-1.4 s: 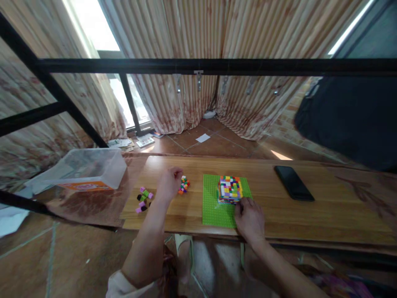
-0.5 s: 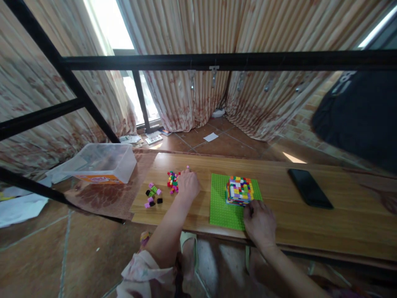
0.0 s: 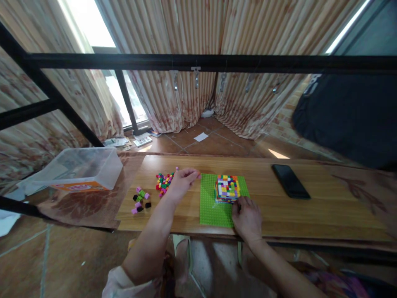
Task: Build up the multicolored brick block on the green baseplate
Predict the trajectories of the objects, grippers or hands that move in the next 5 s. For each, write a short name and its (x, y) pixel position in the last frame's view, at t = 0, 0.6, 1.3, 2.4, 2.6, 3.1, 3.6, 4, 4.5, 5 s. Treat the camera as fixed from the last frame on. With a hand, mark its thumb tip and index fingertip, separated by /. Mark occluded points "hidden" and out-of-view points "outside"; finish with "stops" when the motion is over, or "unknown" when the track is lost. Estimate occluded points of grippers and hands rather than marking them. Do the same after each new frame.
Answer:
small pink-red brick: (199, 176) (220, 175) (228, 180) hidden hidden hidden hidden hidden hidden hidden
small magenta brick: hidden hidden hidden hidden hidden hidden (181, 190) (184, 188) (211, 183) (226, 180)
left hand: (199, 172)/(200, 176) (219, 176)/(222, 176) (229, 180)/(230, 184) (228, 186)/(232, 185) (225, 184)/(231, 182) (185, 177)/(190, 176) (178, 192)/(185, 191) (181, 191)/(187, 192) (211, 184)/(216, 185) (226, 179)/(229, 180)

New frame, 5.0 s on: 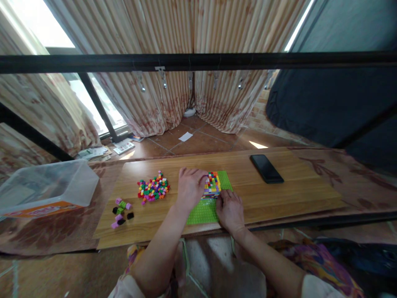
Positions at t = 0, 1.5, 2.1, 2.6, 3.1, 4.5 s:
left hand: (206, 176)/(210, 177) (211, 177)/(208, 173) (136, 176)/(136, 173) (138, 191)/(144, 182) (145, 190)/(152, 184) (208, 177)/(211, 178)
right hand: (221, 197)/(218, 198) (221, 197)/(219, 199) (222, 199)/(222, 202) (223, 199)/(224, 203) (223, 199)/(223, 203) (221, 198)/(218, 198)

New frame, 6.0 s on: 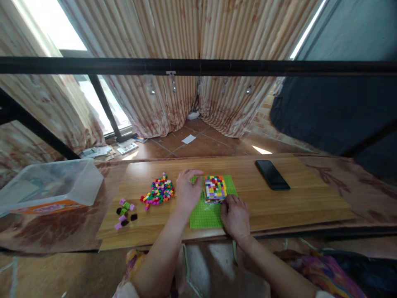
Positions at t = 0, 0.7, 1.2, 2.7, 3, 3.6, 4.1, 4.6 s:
left hand: (198, 177)/(203, 174) (164, 174)/(162, 171) (167, 181)/(171, 180) (210, 180)/(214, 180) (210, 182)/(214, 179) (207, 179)/(209, 174) (209, 179)/(211, 175) (213, 179)/(215, 177)

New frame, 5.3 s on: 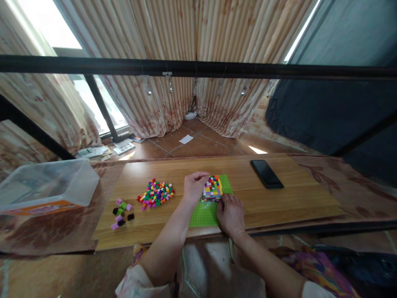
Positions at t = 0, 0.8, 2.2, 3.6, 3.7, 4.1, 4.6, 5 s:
left hand: (209, 177)/(212, 175) (167, 186)/(171, 182) (206, 180)/(210, 181) (207, 181)/(210, 185) (207, 180)/(209, 186) (208, 180)/(209, 186) (201, 174)/(202, 170) (213, 178)/(213, 175)

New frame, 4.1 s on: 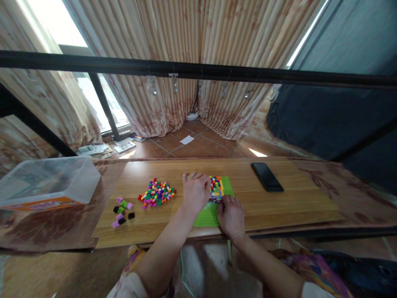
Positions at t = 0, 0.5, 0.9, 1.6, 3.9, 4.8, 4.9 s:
left hand: (209, 181)/(210, 187) (203, 175)/(203, 171) (214, 179)/(214, 177) (214, 179)/(214, 178) (210, 173)/(210, 179) stops

